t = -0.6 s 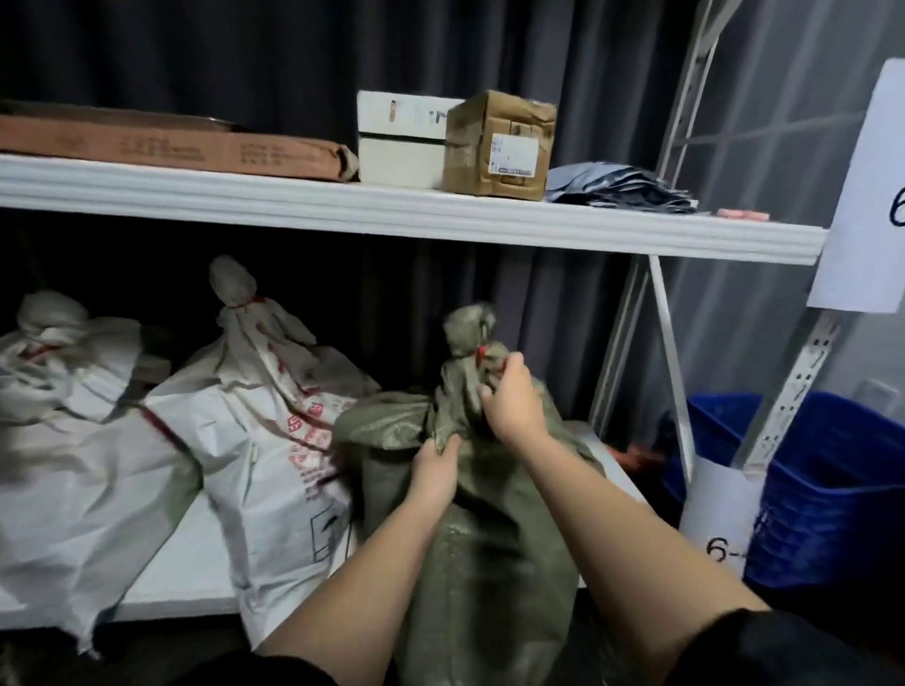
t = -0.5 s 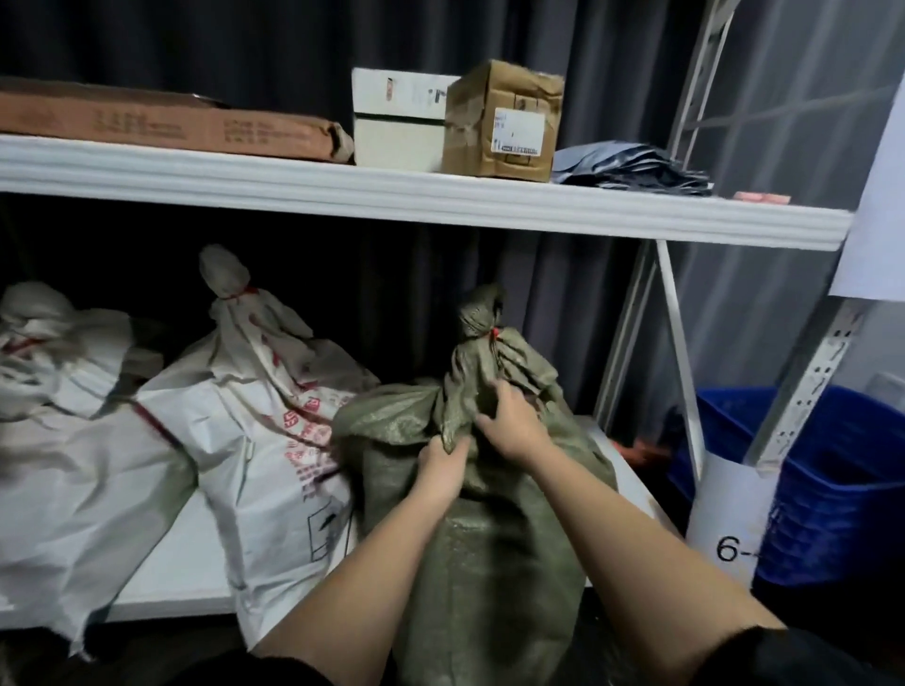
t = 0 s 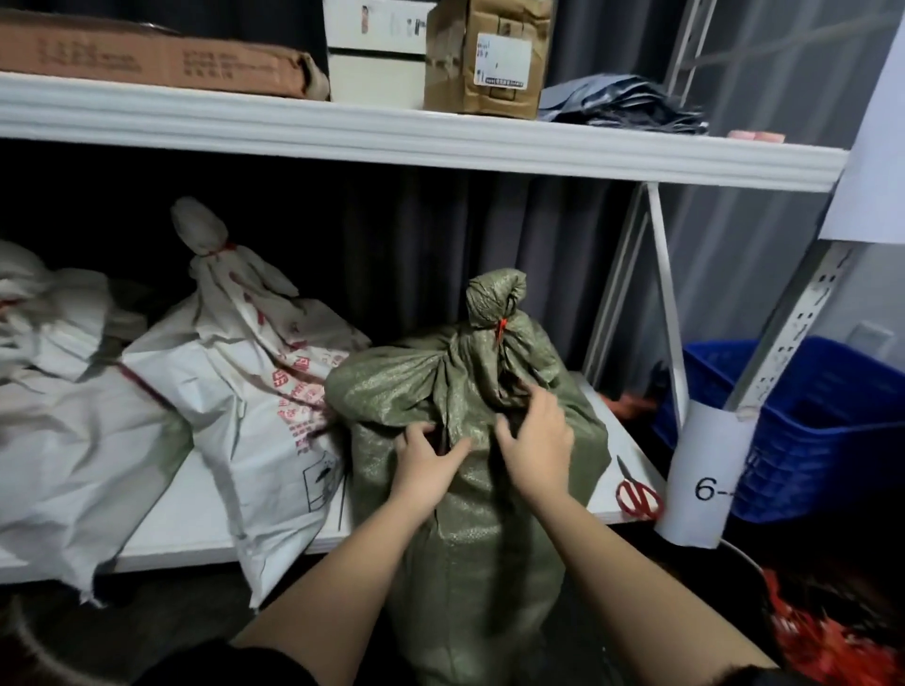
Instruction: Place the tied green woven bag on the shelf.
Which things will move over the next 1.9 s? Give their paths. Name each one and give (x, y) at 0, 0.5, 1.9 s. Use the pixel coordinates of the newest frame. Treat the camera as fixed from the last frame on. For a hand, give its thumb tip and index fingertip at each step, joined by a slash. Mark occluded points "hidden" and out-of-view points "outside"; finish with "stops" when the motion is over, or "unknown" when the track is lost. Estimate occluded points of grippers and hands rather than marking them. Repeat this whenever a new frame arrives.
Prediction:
tied green woven bag: (471, 464) (467, 445) (446, 432)
left hand: (468, 437)/(434, 426) (453, 428)/(435, 396) (352, 451)/(334, 459)
right hand: (501, 411)/(526, 380) (506, 431)/(556, 453) (399, 439)/(414, 450)

